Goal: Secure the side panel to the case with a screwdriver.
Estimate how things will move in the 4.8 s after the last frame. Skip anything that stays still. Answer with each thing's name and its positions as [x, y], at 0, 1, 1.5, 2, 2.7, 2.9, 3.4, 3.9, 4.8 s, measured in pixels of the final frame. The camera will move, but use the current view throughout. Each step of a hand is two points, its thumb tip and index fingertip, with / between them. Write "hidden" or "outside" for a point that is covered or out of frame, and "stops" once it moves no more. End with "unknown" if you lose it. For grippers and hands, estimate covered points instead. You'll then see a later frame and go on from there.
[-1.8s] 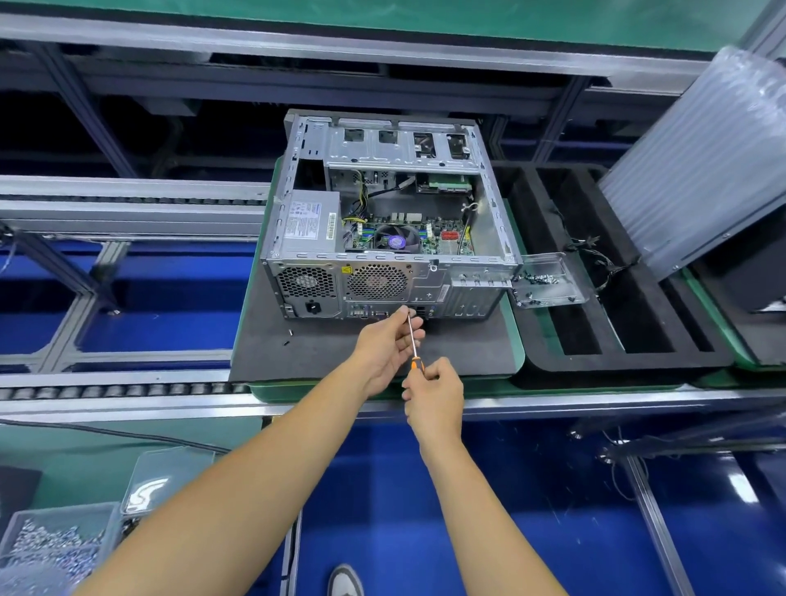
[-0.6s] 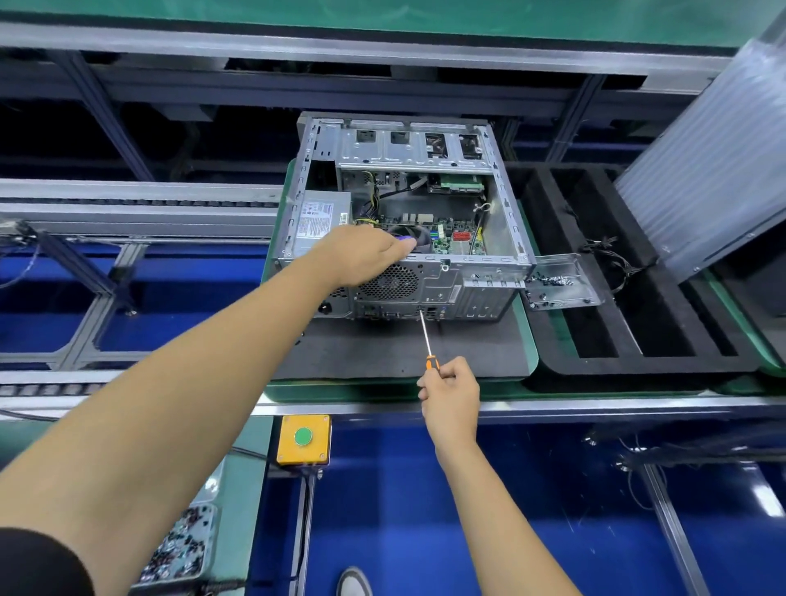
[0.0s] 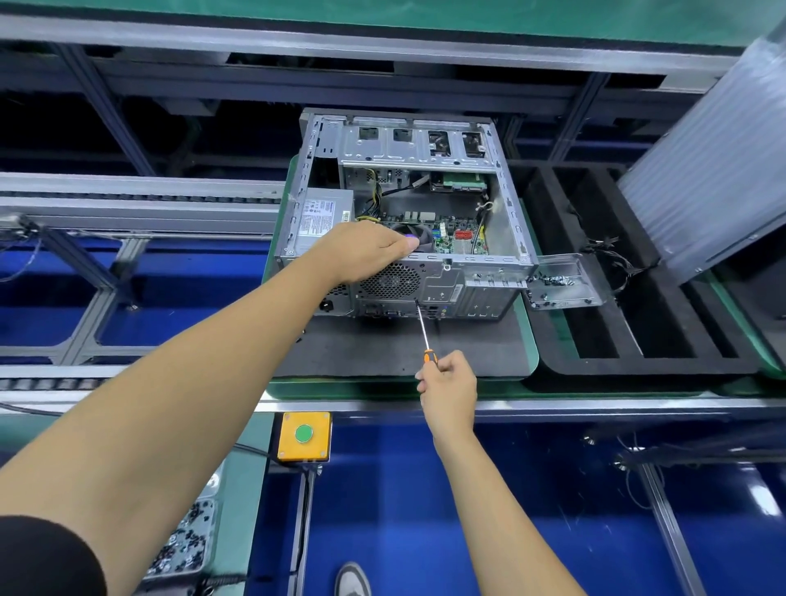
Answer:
left hand: [417, 238]/[401, 270] [415, 244]/[409, 254] [417, 244]/[408, 262] [415, 266]/[415, 237] [416, 267]/[402, 254] stops
right hand: [429, 366]/[437, 377] [427, 365]/[433, 374] [419, 362]/[425, 368] [416, 363]/[420, 367] [417, 363]/[423, 365] [421, 361]/[422, 368] [422, 361]/[429, 366] [417, 355]/[430, 361] [411, 360]/[423, 364]

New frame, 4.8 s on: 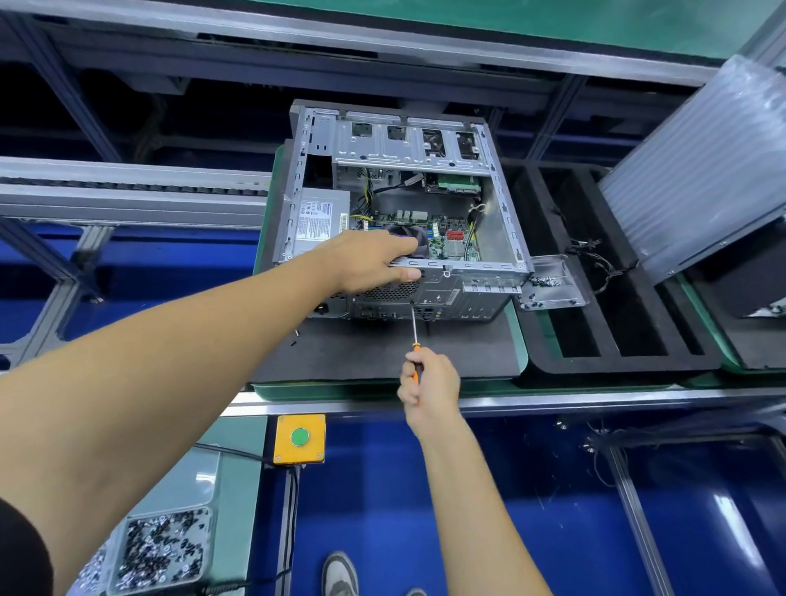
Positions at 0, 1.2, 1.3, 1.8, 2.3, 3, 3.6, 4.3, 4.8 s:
orange and black screwdriver: [416, 347] [415, 348] [414, 348] [410, 349] [411, 350] [413, 348] [398, 367] [387, 366] [389, 361]
small black screw: [293, 343] [293, 343] [293, 343] [293, 343] [293, 343] hidden hidden hidden [344, 338]
left hand: [416, 270]/[397, 256] [417, 270]/[403, 248] [417, 272]/[403, 249] [414, 270]/[402, 250] [415, 270]/[401, 249] [416, 271]/[398, 257] [302, 347]/[283, 336] [295, 340]/[296, 345] [340, 331]/[345, 330]
right hand: [409, 363]/[422, 367] [413, 359]/[422, 369] [403, 356]/[410, 364] [408, 360]/[409, 371] [403, 365]/[400, 359] [402, 354]/[406, 363] [397, 381]/[397, 381] [396, 373]/[400, 380] [399, 368]/[404, 372]

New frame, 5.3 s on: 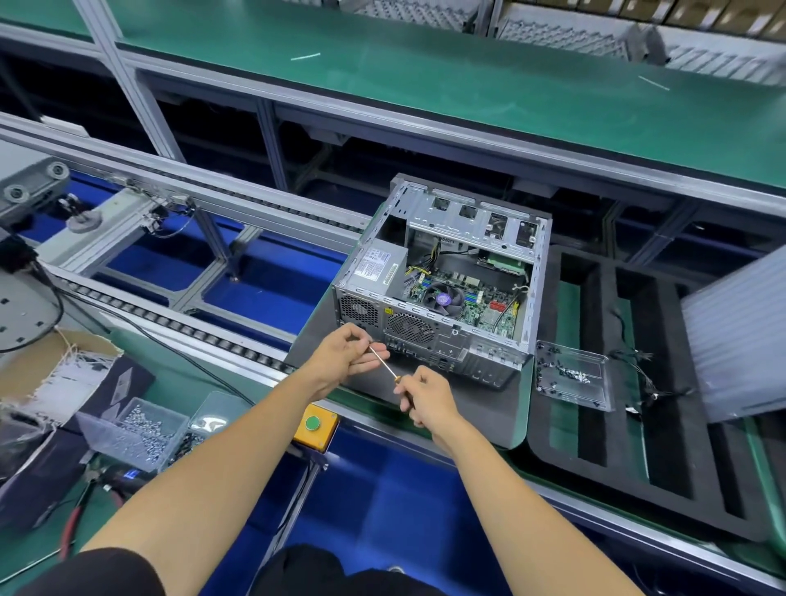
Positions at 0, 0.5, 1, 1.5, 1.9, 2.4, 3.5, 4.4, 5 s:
orange and black screwdriver: [397, 379] [391, 366] [379, 367] [382, 375] [381, 364] [379, 357] [381, 351] [378, 352] [375, 349]
small black screw: [370, 347] [368, 333] [360, 331] [375, 337] [385, 322] [386, 317] [387, 312] stops
left hand: [367, 341]/[372, 341] [365, 329]/[369, 332] [361, 324]/[365, 330] [380, 329]/[387, 337] [388, 317]/[395, 324] [391, 309]/[396, 320] [385, 302]/[381, 321] [399, 290]/[404, 297] [400, 290]/[406, 300]
right hand: [402, 390]/[406, 392] [394, 377]/[401, 382] [381, 378]/[383, 382] [378, 389]/[384, 394] [375, 377]/[374, 382] [371, 367]/[372, 371] [372, 360]/[368, 365] [373, 361]/[363, 365] [362, 360]/[358, 363]

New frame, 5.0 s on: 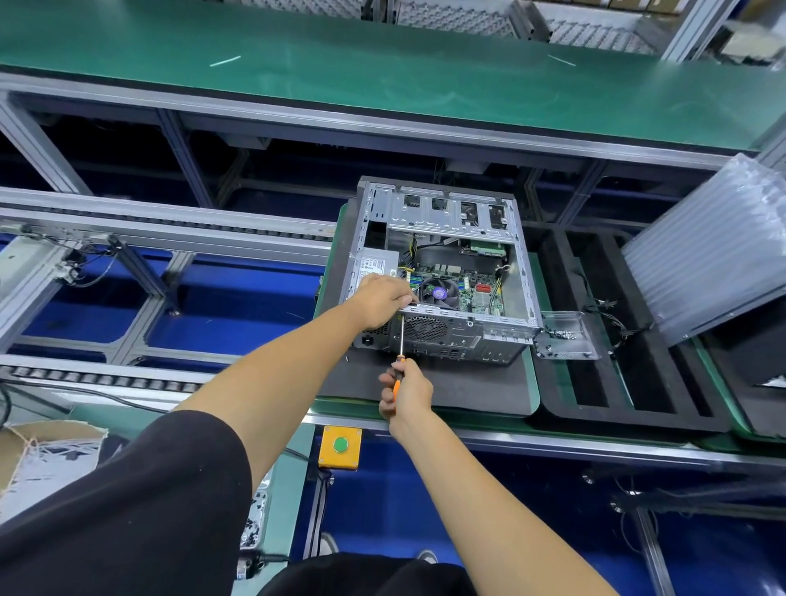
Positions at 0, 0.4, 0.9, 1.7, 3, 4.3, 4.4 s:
right hand: [390, 371]/[388, 375] [400, 370]/[396, 377] [398, 369]/[394, 375] [403, 370]/[404, 377] [397, 370]/[401, 375] [381, 374]/[384, 372] [396, 370]/[394, 371]

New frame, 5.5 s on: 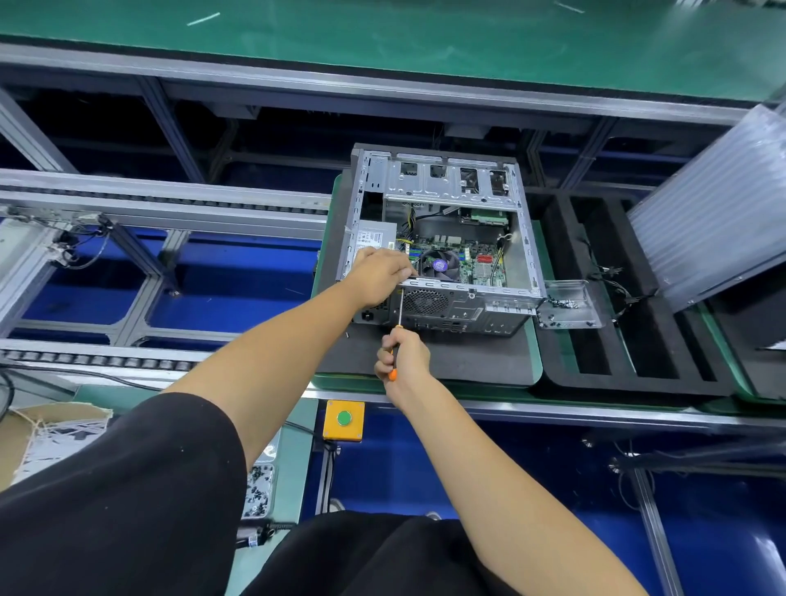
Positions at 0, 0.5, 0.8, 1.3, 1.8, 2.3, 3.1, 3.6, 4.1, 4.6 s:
orange and black screwdriver: [398, 329] [404, 327] [406, 328] [395, 331] [404, 331] [398, 331] [400, 332] [396, 361] [392, 358] [402, 365]
small black screw: [346, 334] [346, 334] [346, 334] [346, 334] [346, 334] hidden hidden hidden [365, 322] [383, 326]
left hand: [404, 265]/[410, 275] [404, 266]/[410, 275] [403, 265]/[410, 274] [405, 267]/[410, 276] [404, 265]/[408, 275] [403, 266]/[406, 277] [355, 334]/[338, 326] [364, 330]/[367, 329] [361, 320]/[366, 320] [383, 322]/[390, 328]
right hand: [383, 346]/[389, 343] [396, 340]/[399, 344] [398, 337]/[406, 344] [389, 332]/[381, 339] [397, 350]/[405, 344] [386, 344]/[386, 335] [393, 339]/[386, 341] [401, 372]/[394, 372] [399, 370]/[398, 368] [406, 378]/[405, 377]

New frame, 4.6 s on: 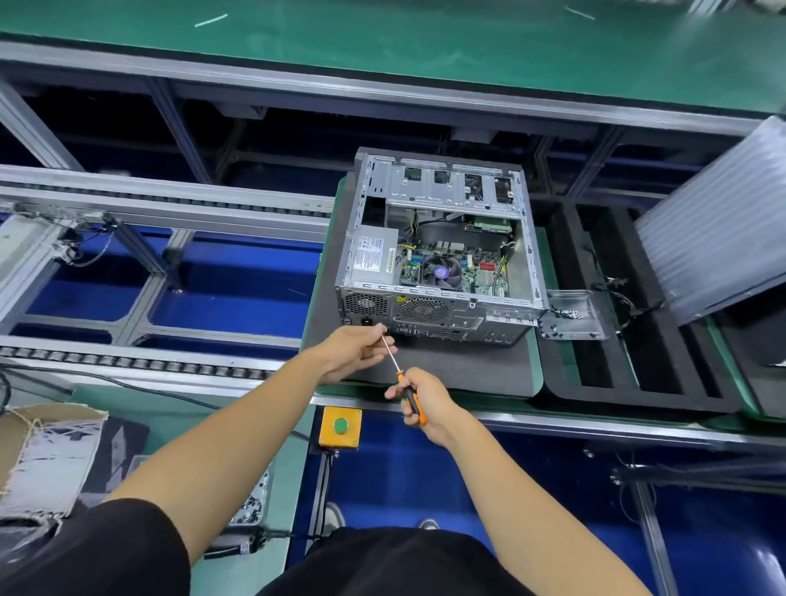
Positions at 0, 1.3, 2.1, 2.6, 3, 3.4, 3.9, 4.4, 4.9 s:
orange and black screwdriver: [400, 375] [400, 363] [401, 361] [400, 363] [396, 361] [391, 361] stops
small black screw: [382, 334] [400, 322] [401, 324] [400, 321] [398, 319] [397, 320] [396, 323] [399, 320] [398, 327]
left hand: [382, 330]/[389, 336] [397, 322]/[406, 330] [402, 333]/[405, 335] [401, 333]/[408, 336] [402, 335]/[403, 338] [375, 338]/[364, 347] [389, 363]/[399, 390] [389, 365]/[398, 381] [394, 354]/[382, 374]
right hand: [404, 388]/[403, 386] [396, 375]/[393, 371] [395, 372]/[387, 377] [396, 369]/[385, 375] [393, 377]/[387, 380] [388, 371]/[379, 375] [404, 340]/[424, 324] [411, 304]/[415, 307] [411, 302]/[419, 304]

